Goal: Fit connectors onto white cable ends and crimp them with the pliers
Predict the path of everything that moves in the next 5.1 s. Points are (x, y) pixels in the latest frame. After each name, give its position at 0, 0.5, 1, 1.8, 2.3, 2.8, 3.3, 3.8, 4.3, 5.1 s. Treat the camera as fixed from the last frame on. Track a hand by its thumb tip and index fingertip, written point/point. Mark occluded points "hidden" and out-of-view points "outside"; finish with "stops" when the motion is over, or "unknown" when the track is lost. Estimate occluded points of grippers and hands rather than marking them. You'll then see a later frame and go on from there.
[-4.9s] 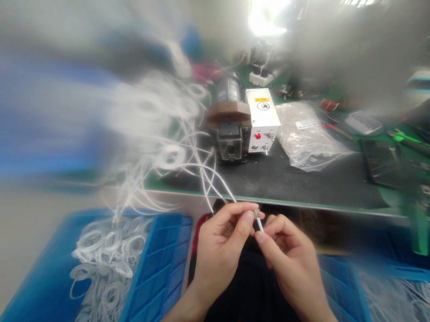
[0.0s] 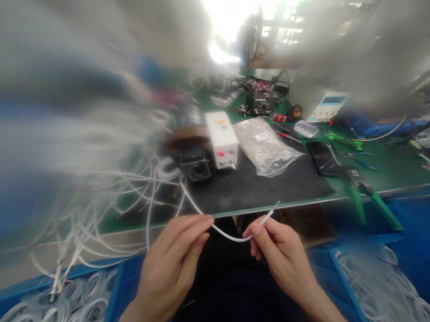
white coiled cable: (202, 213) (192, 214) (189, 220) (185, 224) (183, 223) (184, 223) (184, 223) (185, 223) (182, 223) (180, 222)
left hand: (204, 233)/(216, 223) (254, 239)/(262, 230) (254, 237)/(261, 232) (249, 245)/(254, 247) (251, 248)/(254, 251) (249, 245)/(255, 249) (249, 249)/(255, 251) (246, 248)/(252, 252) (239, 244)/(243, 245) (233, 236)/(236, 245)
right hand: (252, 225)/(245, 243) (256, 239)/(262, 264) (249, 252)/(248, 276) (262, 237)/(261, 235) (260, 234)/(259, 241) (257, 247)/(256, 259) (260, 232)/(258, 233) (253, 238)/(248, 237) (238, 255)/(236, 262) (237, 255)/(235, 268)

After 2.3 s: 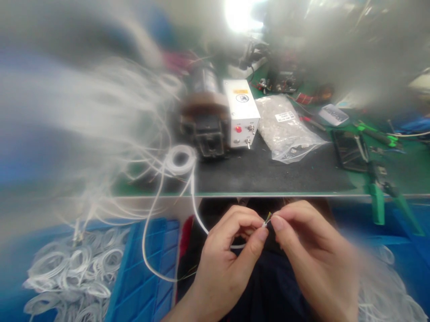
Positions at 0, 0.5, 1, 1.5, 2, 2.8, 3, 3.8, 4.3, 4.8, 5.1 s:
left hand: (261, 231)/(265, 234) (260, 228)/(266, 232) (259, 232)/(266, 235) (257, 230)/(263, 235) (249, 226)/(254, 227) (245, 217)/(247, 226) (247, 216)/(248, 228) (232, 221)/(242, 210) (234, 222)/(240, 212) (231, 222)/(238, 211) (230, 221)/(236, 217)
right hand: (274, 218)/(273, 226) (270, 232)/(269, 243) (274, 217)/(272, 217) (266, 222)/(262, 220) (248, 236)/(245, 243) (246, 235)/(243, 248) (246, 235)/(243, 248) (244, 235)/(241, 246) (244, 235)/(240, 244) (244, 235)/(239, 240) (245, 236)/(238, 241)

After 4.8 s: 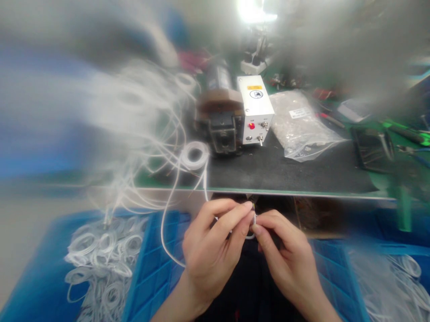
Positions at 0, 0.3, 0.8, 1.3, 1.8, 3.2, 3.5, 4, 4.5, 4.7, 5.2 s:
white coiled cable: (205, 186) (205, 185) (205, 186) (205, 187) (204, 189) (202, 193) stops
left hand: (243, 215)/(251, 205) (242, 214)/(249, 210) (240, 213)/(244, 221) (244, 214)/(245, 221) (246, 212)/(246, 221) (260, 226)/(267, 224) (263, 228)/(271, 229) (257, 222)/(265, 224) (260, 226)/(267, 227) stops
right hand: (255, 229)/(250, 233) (256, 230)/(250, 234) (256, 232)/(248, 233) (256, 234)/(249, 237) (253, 233)/(248, 239) (278, 214)/(278, 219) (270, 217)/(272, 224) (269, 222)/(270, 233) (271, 223)/(270, 220) (271, 218)/(270, 221) (270, 225)/(264, 226)

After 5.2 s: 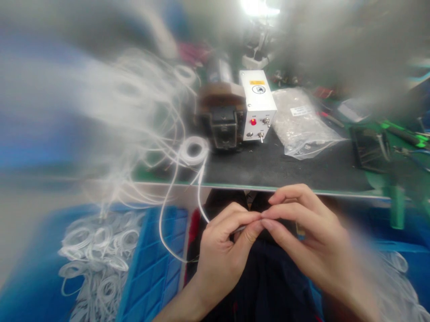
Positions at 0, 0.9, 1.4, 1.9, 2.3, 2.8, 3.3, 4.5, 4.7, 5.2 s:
left hand: (260, 224)/(267, 223) (252, 215)/(258, 220) (248, 217)/(254, 222) (253, 217)/(257, 226) (252, 218)/(257, 226) (252, 221)/(255, 218) (246, 217)/(250, 223) (250, 219)/(256, 223) stops
right hand: (269, 221)/(263, 221) (264, 216)/(264, 209) (258, 213)/(260, 223) (260, 216)/(261, 216) (261, 213)/(262, 223) (262, 211)/(262, 222) (256, 218)/(257, 228) (261, 217)/(262, 228) (261, 217)/(262, 228) (261, 214)/(266, 224)

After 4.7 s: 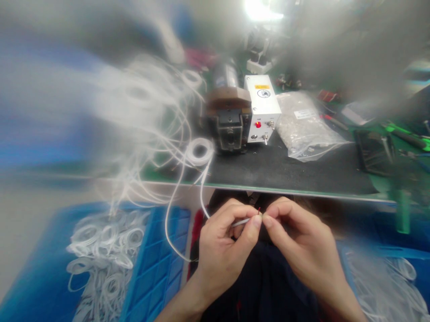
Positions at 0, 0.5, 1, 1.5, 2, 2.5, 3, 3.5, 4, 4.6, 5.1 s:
left hand: (255, 218)/(261, 223) (256, 219)/(261, 225) (256, 219)/(262, 225) (255, 217)/(260, 223) (258, 218)/(262, 227) (258, 219)/(263, 226) (262, 216)/(266, 217) (262, 213)/(266, 221) (263, 214)/(265, 222) (265, 211)/(268, 220) (267, 204)/(268, 213)
right hand: (265, 217)/(267, 228) (265, 214)/(270, 224) (269, 217)/(271, 227) (265, 214)/(267, 225) (265, 212)/(267, 222) (267, 209)/(269, 222) (268, 202)/(269, 215) (269, 207)/(270, 218) (268, 207)/(270, 218) (270, 205)/(272, 213) (270, 197)/(271, 209)

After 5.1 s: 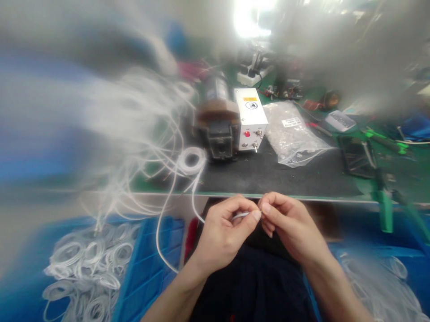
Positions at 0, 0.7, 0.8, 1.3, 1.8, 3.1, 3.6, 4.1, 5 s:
white coiled cable: (193, 195) (194, 194) (194, 193) (199, 192) (198, 193) (224, 187) (233, 181) (235, 177) (233, 174)
green-handled crimping pliers: (393, 194) (393, 194) (393, 194) (393, 194) (393, 194) (393, 194) (397, 199) (400, 203) (339, 204)
left hand: (258, 211)/(259, 220) (260, 211)/(262, 219) (262, 210)/(265, 218) (269, 213)/(272, 215) (264, 208)/(267, 215) (295, 203)/(300, 214) (318, 195)/(317, 202) (325, 191)/(322, 199) (329, 203)/(332, 210)
right hand: (260, 204)/(263, 216) (264, 205)/(265, 215) (268, 202)/(268, 213) (273, 200)/(275, 212) (270, 201)/(271, 212) (305, 195)/(304, 207) unknown

